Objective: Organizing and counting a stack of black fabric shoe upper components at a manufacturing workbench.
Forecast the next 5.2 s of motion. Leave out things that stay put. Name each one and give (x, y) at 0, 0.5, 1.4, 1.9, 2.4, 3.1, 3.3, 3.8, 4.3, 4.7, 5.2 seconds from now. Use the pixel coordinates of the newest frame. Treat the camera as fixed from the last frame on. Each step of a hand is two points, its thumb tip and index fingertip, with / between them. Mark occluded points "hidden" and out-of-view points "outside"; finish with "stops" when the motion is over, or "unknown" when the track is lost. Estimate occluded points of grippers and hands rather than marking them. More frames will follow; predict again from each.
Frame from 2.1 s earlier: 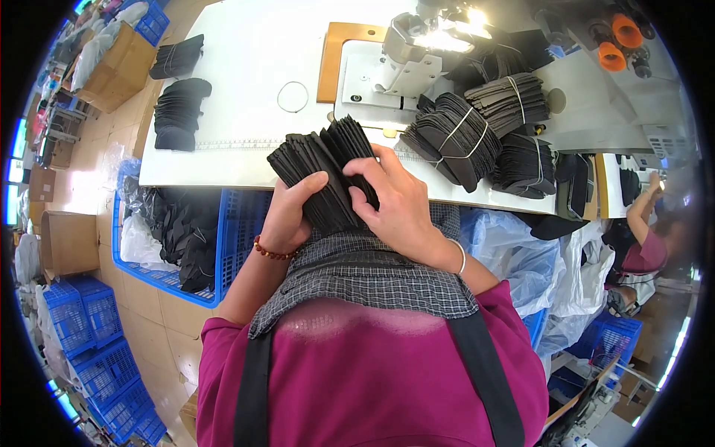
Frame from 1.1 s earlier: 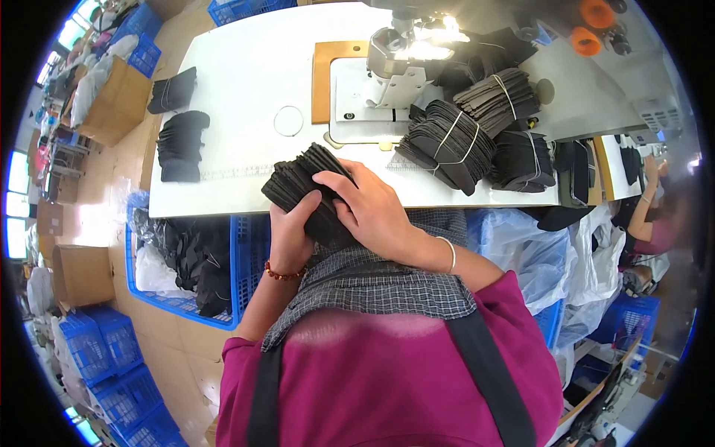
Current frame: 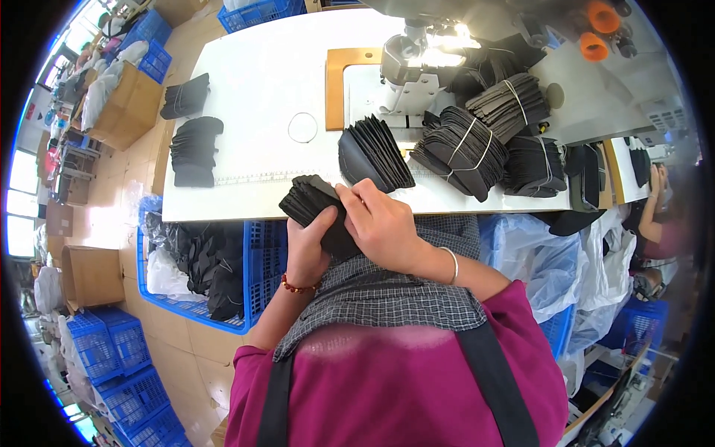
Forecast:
stack of black fabric pieces: (318, 210) (316, 212) (315, 211) (315, 207) (315, 206) (316, 206) (306, 209) (244, 267) (243, 277) (249, 271) (311, 206)
left hand: (332, 210)/(327, 187) (315, 206)/(318, 190) (312, 205)/(316, 187) (315, 200)/(318, 185) (314, 197)/(316, 183) (310, 204)/(314, 182) (296, 209)/(308, 188) (239, 259)/(256, 238) (231, 269)/(245, 251) (239, 265)/(245, 246) (314, 204)/(310, 182)
right hand: (351, 209)/(339, 187) (343, 214)/(332, 194) (344, 211)/(336, 196) (342, 217)/(335, 199) (335, 222)/(335, 204) (337, 227)/(334, 206) (332, 225)/(325, 209) (298, 237)/(269, 229) (292, 262)/(273, 247) (299, 244)/(272, 232) (329, 218)/(331, 199)

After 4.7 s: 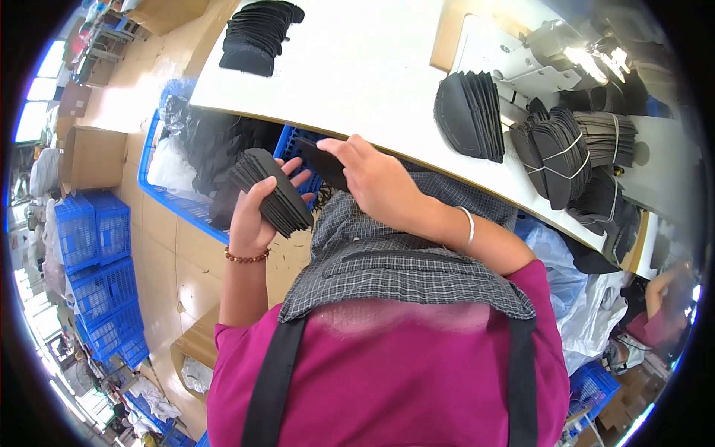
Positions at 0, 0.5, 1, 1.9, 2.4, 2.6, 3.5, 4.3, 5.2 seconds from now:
stack of black fabric pieces: (279, 188) (391, 138) (389, 146) (379, 148) stops
left hand: (269, 178)/(281, 157) (396, 137)/(396, 111) (386, 139)/(393, 123) (376, 141)/(395, 117) (373, 144)/(379, 122) (366, 142)/(375, 121) (373, 146)/(381, 124) (374, 140)/(390, 117) (374, 136)/(386, 116)
right hand: (350, 174)/(325, 150) (407, 159)/(417, 139) (425, 152)/(420, 136) (415, 161)/(402, 137) (412, 167)/(402, 142) (411, 164)/(403, 146) (406, 165)/(403, 143) (401, 173)/(398, 152) (394, 176)/(396, 159)

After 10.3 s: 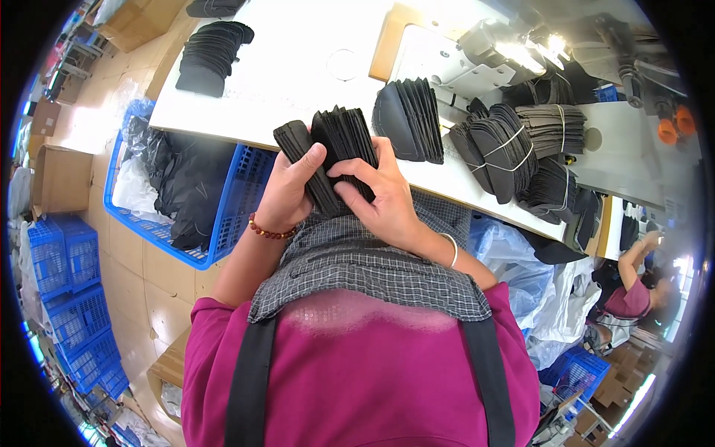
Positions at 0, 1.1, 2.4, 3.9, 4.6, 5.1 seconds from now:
left hand: (318, 141)/(330, 129) (313, 139)/(328, 127) (312, 137)/(332, 127) (303, 134)/(336, 127) unknown
right hand: (336, 189)/(336, 171) (334, 195)/(334, 176) (333, 195)/(336, 178) (340, 193)/(334, 182) (337, 198)/(333, 188) (328, 205)/(328, 161)

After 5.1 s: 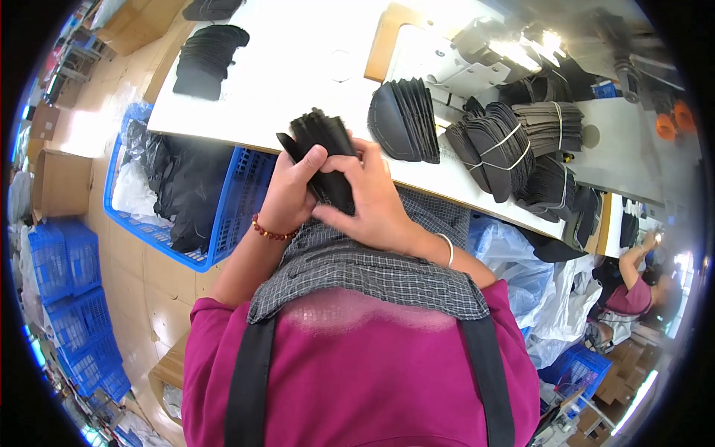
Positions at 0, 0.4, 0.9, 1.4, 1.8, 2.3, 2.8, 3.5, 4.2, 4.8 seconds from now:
stack of black fabric pieces: (324, 156) (348, 130) (381, 132) (375, 129) (372, 127) (388, 131) (389, 134) (222, 143) (296, 139) (356, 130)
left hand: (314, 142)/(333, 128) (343, 124)/(292, 51) (340, 147)/(373, 115) (362, 145)/(391, 81) (370, 148)/(389, 86) (370, 167)/(391, 95) (369, 164)/(393, 97) (185, 176)/(251, 101) (288, 185)/(302, 102) (344, 167)/(343, 86)
right hand: (325, 207)/(323, 163) (351, 169)/(361, 110) (406, 110)/(437, 117) (368, 129)/(384, 95) (374, 161)/(396, 94) (385, 141)/(403, 105) (404, 118)/(401, 99) (313, 106)/(312, 101) (420, 178)/(399, 163) (344, 220)/(317, 179)

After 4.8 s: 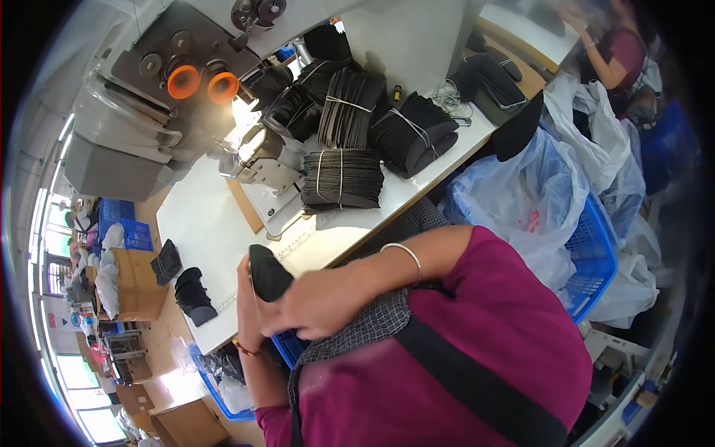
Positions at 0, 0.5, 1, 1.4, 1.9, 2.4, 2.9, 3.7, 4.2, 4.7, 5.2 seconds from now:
stack of black fabric pieces: (268, 275) (248, 326) (217, 368) (263, 338) (248, 244) (257, 204) (254, 210) stops
white elastic band: hidden (266, 305) (253, 339) (246, 345) (239, 268) (256, 215) (249, 214) stops
banded bundle of black fabric pieces: (166, 263) (166, 263) (166, 263) (166, 263) (166, 263) (166, 263) (175, 258) (240, 335) (249, 320) (260, 347) (261, 353)
left hand: (290, 293)/(247, 255) (239, 317)/(248, 281) (194, 365)/(184, 334) (264, 364)/(255, 323) (263, 254)/(232, 245) (266, 227)/(254, 192) (169, 275)/(158, 252) (259, 346)/(224, 331) (272, 338)/(236, 336) (248, 365)/(263, 330) (265, 364)/(257, 341)
right hand: (303, 326)/(271, 320) (247, 246)/(247, 245) (290, 282)/(301, 273) (256, 305)/(239, 313) (293, 313)/(261, 298) (301, 239)/(274, 223) (304, 253)/(281, 243) (258, 324)/(237, 295) (262, 332)/(253, 304) (270, 342)/(243, 324) (283, 353)/(281, 348)

